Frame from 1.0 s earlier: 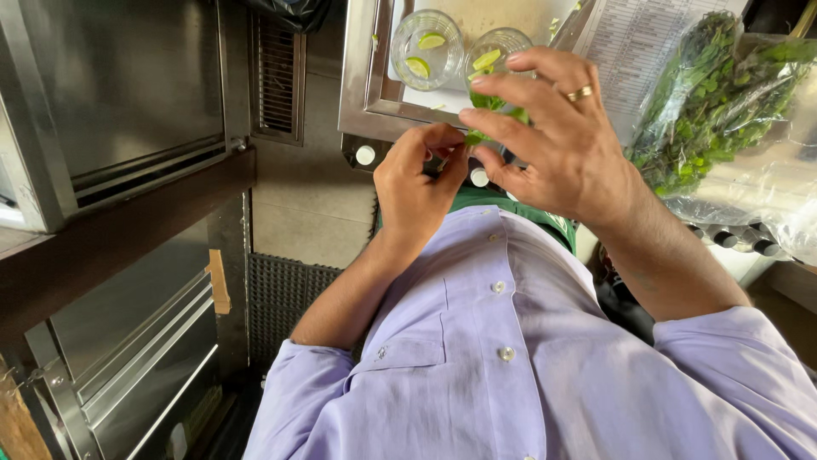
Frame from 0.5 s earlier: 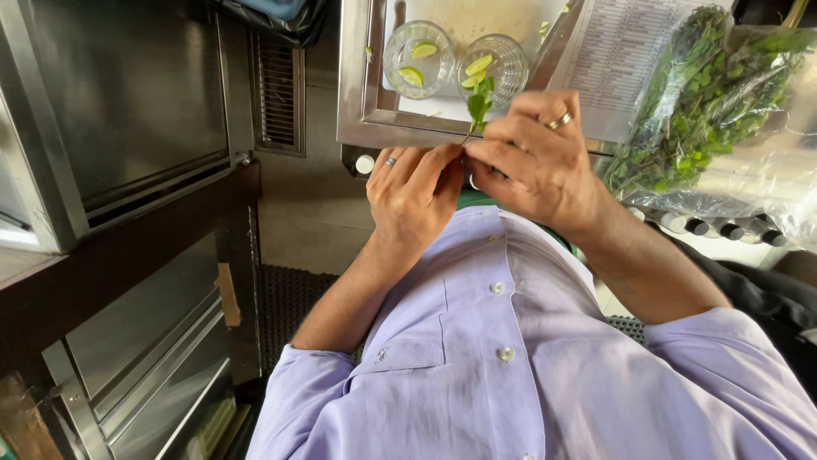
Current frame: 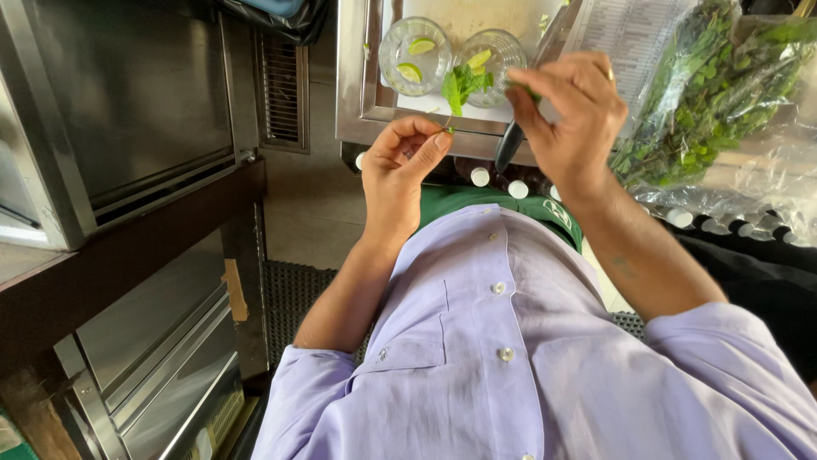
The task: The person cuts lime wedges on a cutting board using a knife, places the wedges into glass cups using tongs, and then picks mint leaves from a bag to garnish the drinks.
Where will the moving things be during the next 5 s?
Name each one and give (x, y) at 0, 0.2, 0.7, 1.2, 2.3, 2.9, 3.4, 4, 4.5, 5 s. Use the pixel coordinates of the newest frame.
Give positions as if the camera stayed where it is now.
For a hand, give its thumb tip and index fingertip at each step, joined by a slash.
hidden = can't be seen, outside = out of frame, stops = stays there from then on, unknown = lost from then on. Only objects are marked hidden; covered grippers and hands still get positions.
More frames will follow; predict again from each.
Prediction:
mint sprig: (460, 89) (440, 98) (467, 139) (467, 177) (416, 100) (440, 152) (450, 190) (453, 197) (455, 152) (422, 102)
mint leaf: (518, 88) (492, 55) stops
mint leaf: hidden hidden hidden hidden hidden hidden hidden hidden (460, 132) (445, 69)
left hand: (442, 141)/(436, 129) (436, 147)/(436, 124) (443, 155)/(454, 147) (443, 163)/(446, 163) (394, 113)/(407, 115) (418, 135)/(444, 130) (431, 164)/(444, 166) (438, 187)/(442, 180) (434, 152)/(438, 150) (409, 124)/(409, 112)
right hand: (509, 92)/(513, 76) (520, 82)/(523, 47) (479, 144)/(461, 118) (468, 160)/(456, 144) (464, 71)/(462, 42) (456, 132)/(460, 116) (456, 193)/(456, 155) (458, 182)/(458, 170) (459, 131)/(458, 119) (503, 53)/(494, 40)

